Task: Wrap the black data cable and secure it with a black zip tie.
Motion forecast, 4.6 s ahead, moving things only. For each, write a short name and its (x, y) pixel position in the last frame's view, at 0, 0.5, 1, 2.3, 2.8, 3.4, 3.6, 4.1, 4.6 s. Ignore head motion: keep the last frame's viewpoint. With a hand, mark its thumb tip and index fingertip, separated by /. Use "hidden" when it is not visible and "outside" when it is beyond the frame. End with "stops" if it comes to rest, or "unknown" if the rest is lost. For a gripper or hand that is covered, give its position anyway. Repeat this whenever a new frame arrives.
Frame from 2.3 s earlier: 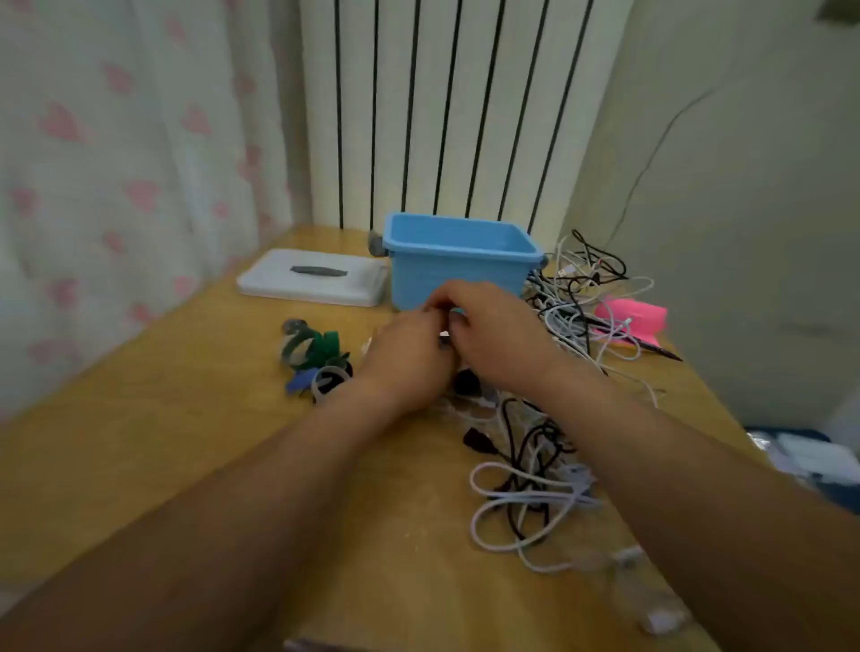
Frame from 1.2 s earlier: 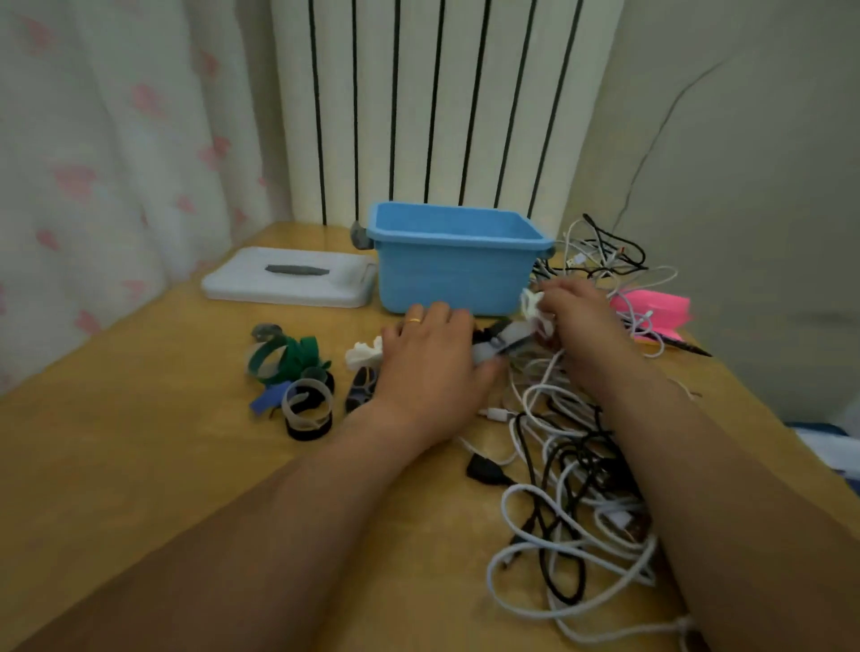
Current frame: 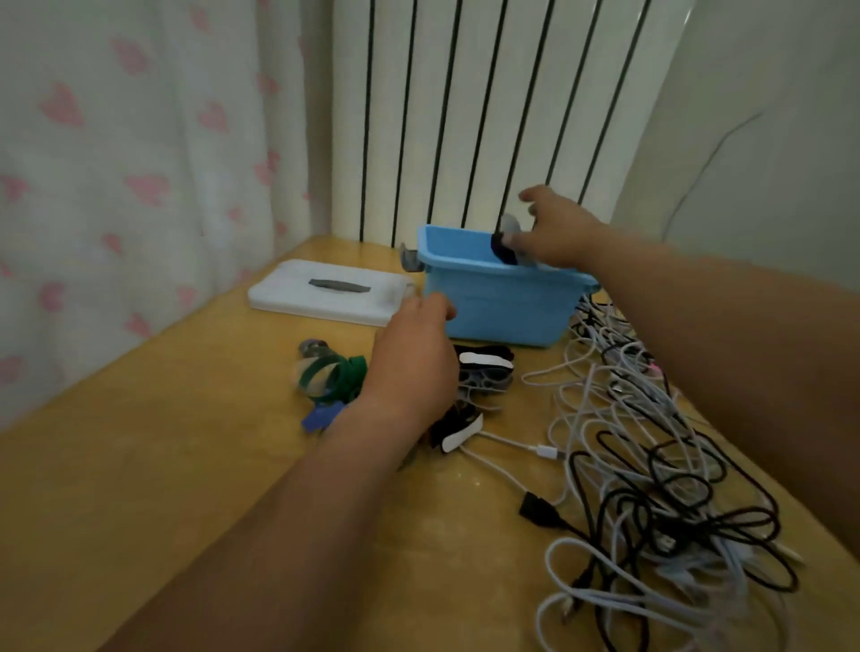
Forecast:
bunch of black, white and grey cable winders: (468, 397) (460, 400) (465, 407) (434, 421) (447, 409) (495, 360) (494, 352) (463, 367) (467, 364)
left hand: (437, 337)/(451, 304) (458, 374)/(460, 378) (430, 353)/(446, 335) (423, 334)/(433, 320) (428, 343)/(433, 313) (437, 406)/(426, 383) (449, 375)/(455, 354) (442, 338)/(435, 320) (462, 362)/(476, 349)
right hand: (504, 238)/(524, 204) (471, 377)/(469, 343) (478, 397)/(467, 357) (452, 385)/(468, 396) (454, 436)/(470, 423) (480, 365)/(504, 389) (490, 353)/(498, 372) (467, 372)/(459, 377) (443, 390)/(457, 369)

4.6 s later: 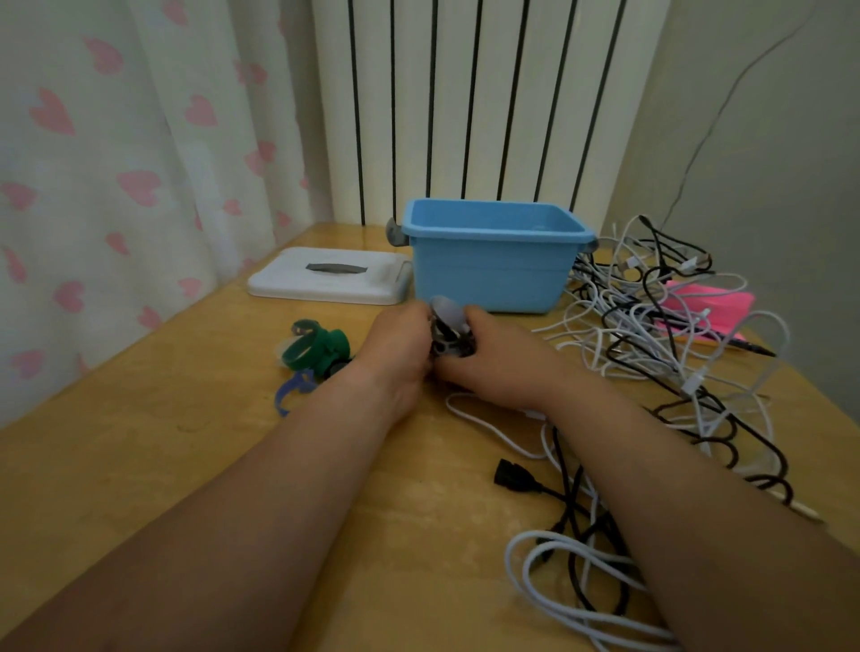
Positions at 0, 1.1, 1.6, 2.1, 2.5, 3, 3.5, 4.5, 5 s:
black data cable: (656, 497) (656, 497) (656, 497) (656, 497) (656, 497) (656, 497) (656, 497) (675, 299) (517, 333)
bunch of black, white and grey cable winders: (450, 331) (485, 192) hidden hidden hidden hidden hidden hidden hidden
left hand: (448, 330)/(461, 315) (431, 261)/(440, 268) (435, 274)/(435, 273) (441, 283)/(448, 276) (462, 308)/(467, 293) (553, 381)/(551, 387) outside/(755, 598) (650, 316)/(640, 288) (488, 296)/(497, 316)
right hand: (429, 359)/(446, 338) (472, 224)/(498, 169) (456, 254)/(473, 262) (496, 229)/(496, 236) (498, 291)/(491, 306) (695, 402)/(680, 410) outside (666, 279)/(661, 281) (539, 315)/(535, 329)

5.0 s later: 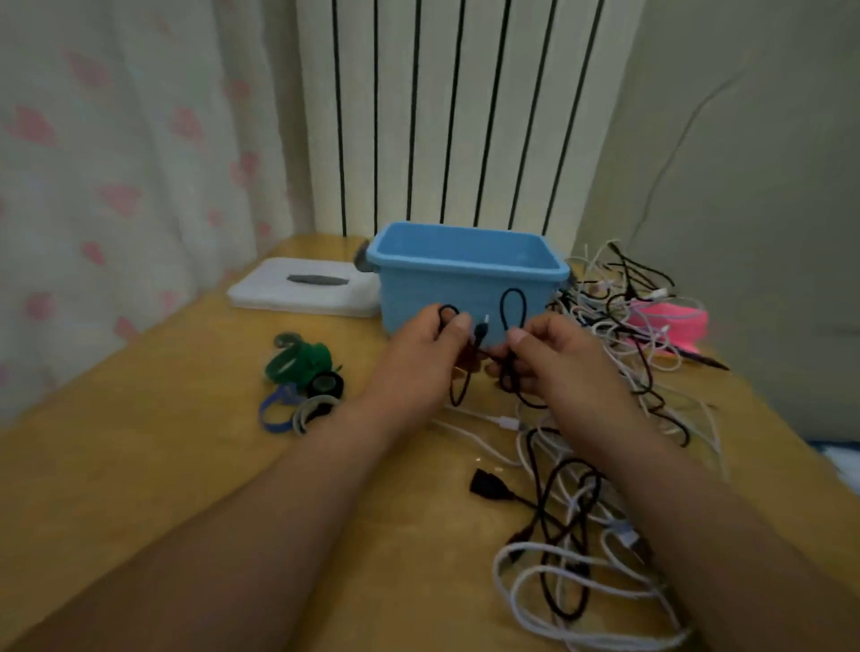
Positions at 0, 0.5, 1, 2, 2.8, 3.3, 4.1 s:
black data cable: (492, 350) (500, 346) (526, 329) (498, 351) (474, 308) (457, 344) (512, 360)
left hand: (466, 314)/(474, 332) (458, 353)/(468, 338) (448, 310)/(447, 352) (436, 301)/(465, 307) (465, 312)/(460, 348) (462, 309)/(483, 330) (518, 374)/(511, 396)
right hand: (513, 332)/(509, 345) (523, 345)/(518, 331) (581, 284)/(554, 291) (552, 293)/(518, 314) (513, 332)/(520, 341) (479, 364)/(487, 367) (541, 341)/(534, 324)

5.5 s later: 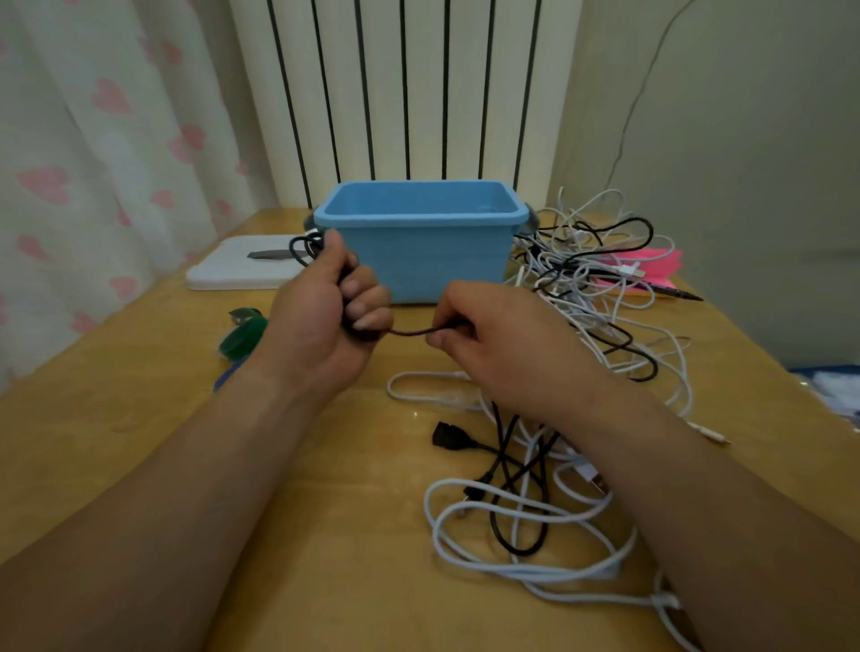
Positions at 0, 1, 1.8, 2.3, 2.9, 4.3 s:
black data cable: (347, 298) (397, 249) (342, 286) (446, 307) (377, 274) (449, 308)
left hand: (333, 234)/(353, 261) (406, 250)/(412, 300) (329, 236)/(360, 269) (484, 324)/(466, 333) (408, 238)/(412, 296) (442, 333)/(453, 329)
right hand: (429, 333)/(440, 329) (474, 268)/(484, 271) (463, 318)/(455, 312) (492, 275)/(493, 261) (444, 292)/(452, 301) (400, 312)/(436, 284)

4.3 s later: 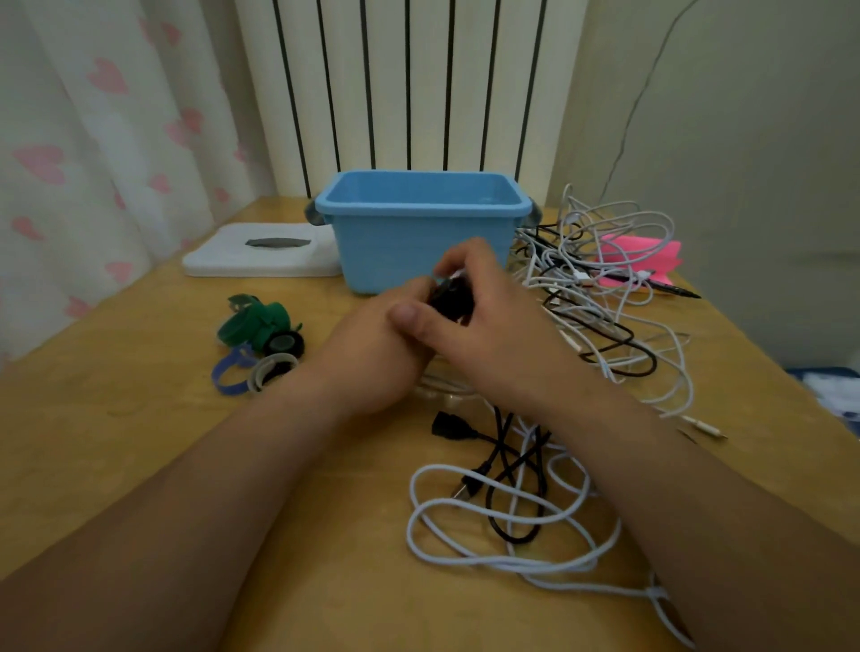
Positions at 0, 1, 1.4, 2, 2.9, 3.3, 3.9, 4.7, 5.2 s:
black data cable: (451, 298) (500, 271) (405, 197) (188, 161) (292, 216) (348, 253) (303, 250) (323, 212) (322, 224)
black hook-and-loop tie: (285, 344) (285, 344) (285, 344) (288, 343) (340, 304) (383, 281) (379, 319) (380, 274) (398, 240)
clump of green and grey ties: (253, 323) (253, 323) (253, 323) (253, 323) (253, 323) (275, 300) (308, 268) (252, 305) (219, 328)
left hand: (444, 323)/(455, 319) (482, 300)/(476, 306) (395, 215)/(401, 259) (202, 181)/(222, 198) (316, 234)/(310, 257) (359, 286)/(352, 297) (308, 278)/(304, 287) (343, 240)/(343, 253) (342, 256)/(343, 262)
right hand: (403, 299)/(439, 274) (480, 249)/(494, 263) (455, 205)/(451, 240) (315, 344)/(286, 337) (354, 299)/(353, 304) (395, 277)/(394, 280) (377, 294)/(375, 301) (379, 274)/(373, 286) (425, 247)/(402, 209)

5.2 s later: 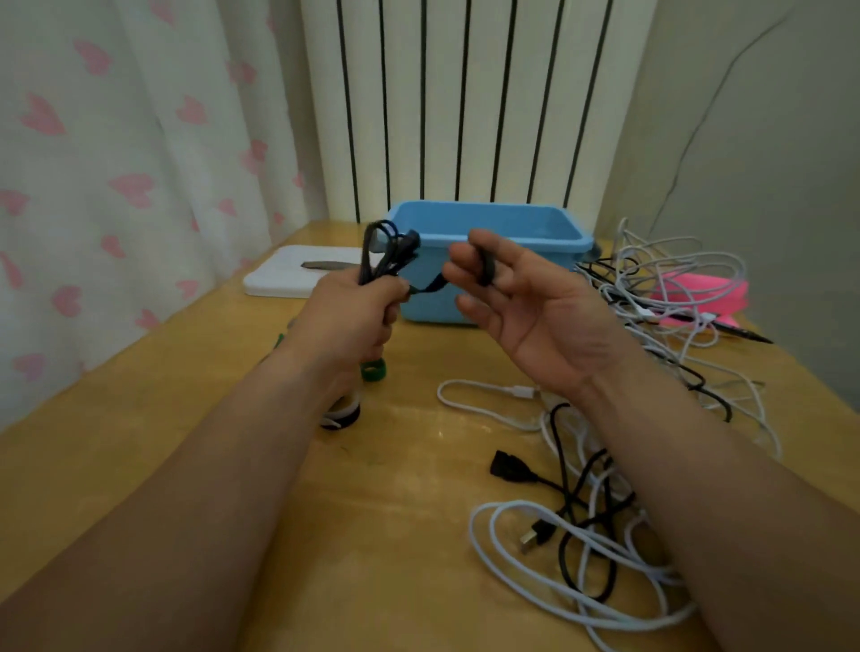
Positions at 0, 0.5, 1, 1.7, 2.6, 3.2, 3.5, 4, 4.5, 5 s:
black data cable: (386, 254) (403, 257) (422, 261) (457, 265) (432, 254) (440, 261) (473, 266) (453, 256) (456, 266) (470, 266)
black hook-and-loop tie: (460, 272) (504, 275) (459, 308) (422, 283) (424, 277) (427, 274) (461, 272) (446, 269) (448, 268) (455, 274)
left hand: (403, 285)/(403, 291) (429, 269)/(417, 299) (439, 295)/(426, 303) (441, 319)/(454, 325) (391, 261)/(415, 251) (413, 243)/(446, 261) (461, 308)/(460, 277) (437, 271)/(435, 292) (436, 264)/(448, 298) (433, 269)/(449, 301)
right hand: (489, 281)/(468, 243) (502, 260)/(494, 267) (465, 316)/(454, 309) (439, 284)/(430, 308) (429, 279)/(425, 287) (431, 279)/(430, 275) (465, 269)/(463, 283) (458, 278)/(451, 295) (455, 285)/(452, 285) (454, 291)/(444, 297)

